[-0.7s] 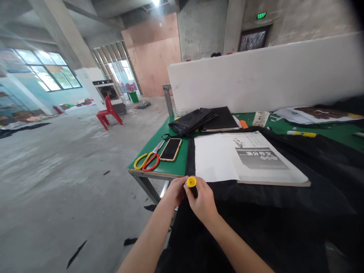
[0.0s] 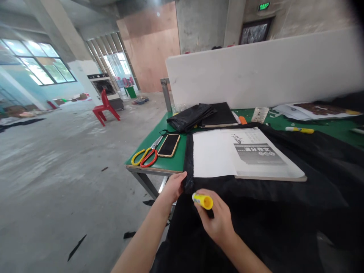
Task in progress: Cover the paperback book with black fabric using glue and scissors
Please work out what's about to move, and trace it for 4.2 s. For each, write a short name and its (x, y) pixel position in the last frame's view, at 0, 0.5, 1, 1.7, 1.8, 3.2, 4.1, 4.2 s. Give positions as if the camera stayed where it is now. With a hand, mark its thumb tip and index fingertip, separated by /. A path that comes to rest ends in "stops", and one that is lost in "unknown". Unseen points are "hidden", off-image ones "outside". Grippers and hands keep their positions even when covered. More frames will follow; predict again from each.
yellow glue stick: (203, 201) (194, 191) (186, 185) (188, 187) (184, 185) (197, 193) (185, 192) (183, 196)
right hand: (199, 205)/(197, 195) (195, 195)/(193, 187) (189, 188)/(185, 178) (189, 190)/(185, 181) (187, 188)/(183, 179) (197, 197)/(195, 184) (189, 195)/(184, 184) (186, 197)/(181, 186)

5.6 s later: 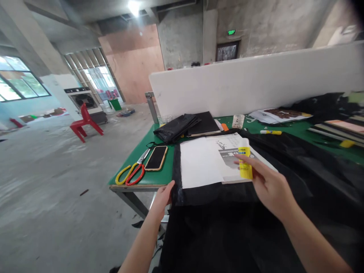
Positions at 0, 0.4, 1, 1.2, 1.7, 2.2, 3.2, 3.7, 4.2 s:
yellow glue stick: (245, 161) (258, 145) (246, 148) (242, 149) stops
black fabric sheet: hidden (222, 194) (222, 194) (222, 194) (220, 194) (218, 191) (223, 182) stops
right hand: (251, 174)/(239, 158) (254, 149)/(262, 145) unknown

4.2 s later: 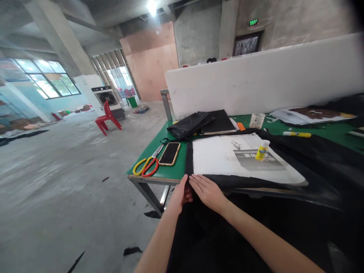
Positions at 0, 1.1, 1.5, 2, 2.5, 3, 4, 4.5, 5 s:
right hand: (197, 188)/(189, 181) (194, 186)/(188, 184) (193, 184)/(189, 183) (193, 183)/(189, 179) (192, 183)/(190, 185) (191, 184)/(189, 188) (199, 183)/(198, 186) (195, 187)/(192, 187) (207, 189)/(207, 179)

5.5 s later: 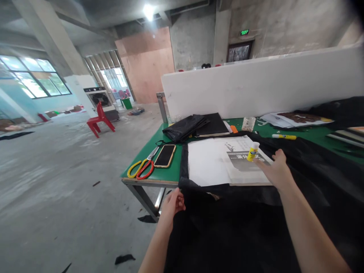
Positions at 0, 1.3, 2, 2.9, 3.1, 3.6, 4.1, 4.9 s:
yellow glue stick: (253, 152) (196, 173) (187, 169) (185, 170) (185, 172) (186, 166) (192, 164) (188, 170)
left hand: (179, 186)/(182, 196) (184, 184)/(184, 186) (184, 183)/(185, 185) (185, 184)/(184, 187) (185, 184)/(184, 187) (186, 184)/(184, 187) (186, 183)/(184, 188) (182, 180)/(185, 185)
right hand: (254, 159)/(278, 150) (193, 175)/(196, 179) (183, 171)/(191, 172) (181, 173)/(186, 171) (181, 176)/(185, 173) (184, 165)/(189, 165) (192, 156)/(196, 161) (186, 168)/(191, 171)

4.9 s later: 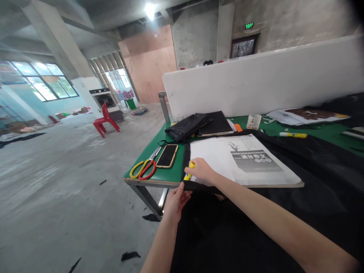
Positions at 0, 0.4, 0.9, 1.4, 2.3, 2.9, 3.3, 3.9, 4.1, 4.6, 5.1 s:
yellow glue stick: (189, 171) (187, 172) (192, 159) (193, 170) (188, 171) (186, 168) (223, 134) (237, 145) (242, 150) stops
left hand: (184, 181)/(187, 186) (185, 182)/(187, 187) (186, 182)/(187, 187) (183, 181)/(186, 187) (184, 183)/(187, 187) (186, 183)/(186, 188) (180, 185)/(183, 189) (187, 186)/(183, 177) (186, 186)/(184, 178) (184, 187)/(186, 185) (182, 197)/(186, 197)
right hand: (188, 169)/(193, 171) (184, 173)/(189, 172) (191, 153)/(195, 158) (190, 165)/(197, 168) (187, 166)/(191, 170) (184, 166)/(189, 167) (225, 135)/(221, 138) unknown

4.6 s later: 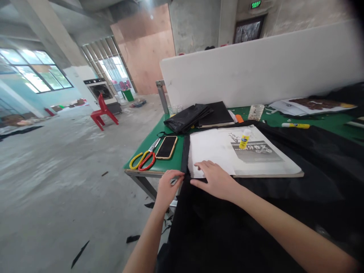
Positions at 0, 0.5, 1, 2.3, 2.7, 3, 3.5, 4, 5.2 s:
black fabric sheet: (234, 189) (232, 190) (233, 189) (233, 187) (234, 185) (235, 184) (236, 182) (234, 178) (235, 175)
left hand: (183, 178)/(186, 176) (182, 187)/(186, 188) (178, 193)/(182, 194) (179, 179)/(181, 175) (175, 173)/(174, 171) (181, 174)/(181, 178) (179, 172)/(178, 185) (185, 170)/(185, 184) (187, 169)/(184, 182)
right hand: (194, 181)/(195, 169) (198, 170)/(189, 167) (191, 208)/(186, 188) (193, 179)/(190, 180) (192, 172)/(190, 174) (189, 172)/(193, 176) (189, 169)/(193, 169) (190, 168)/(193, 163) (192, 176)/(189, 175)

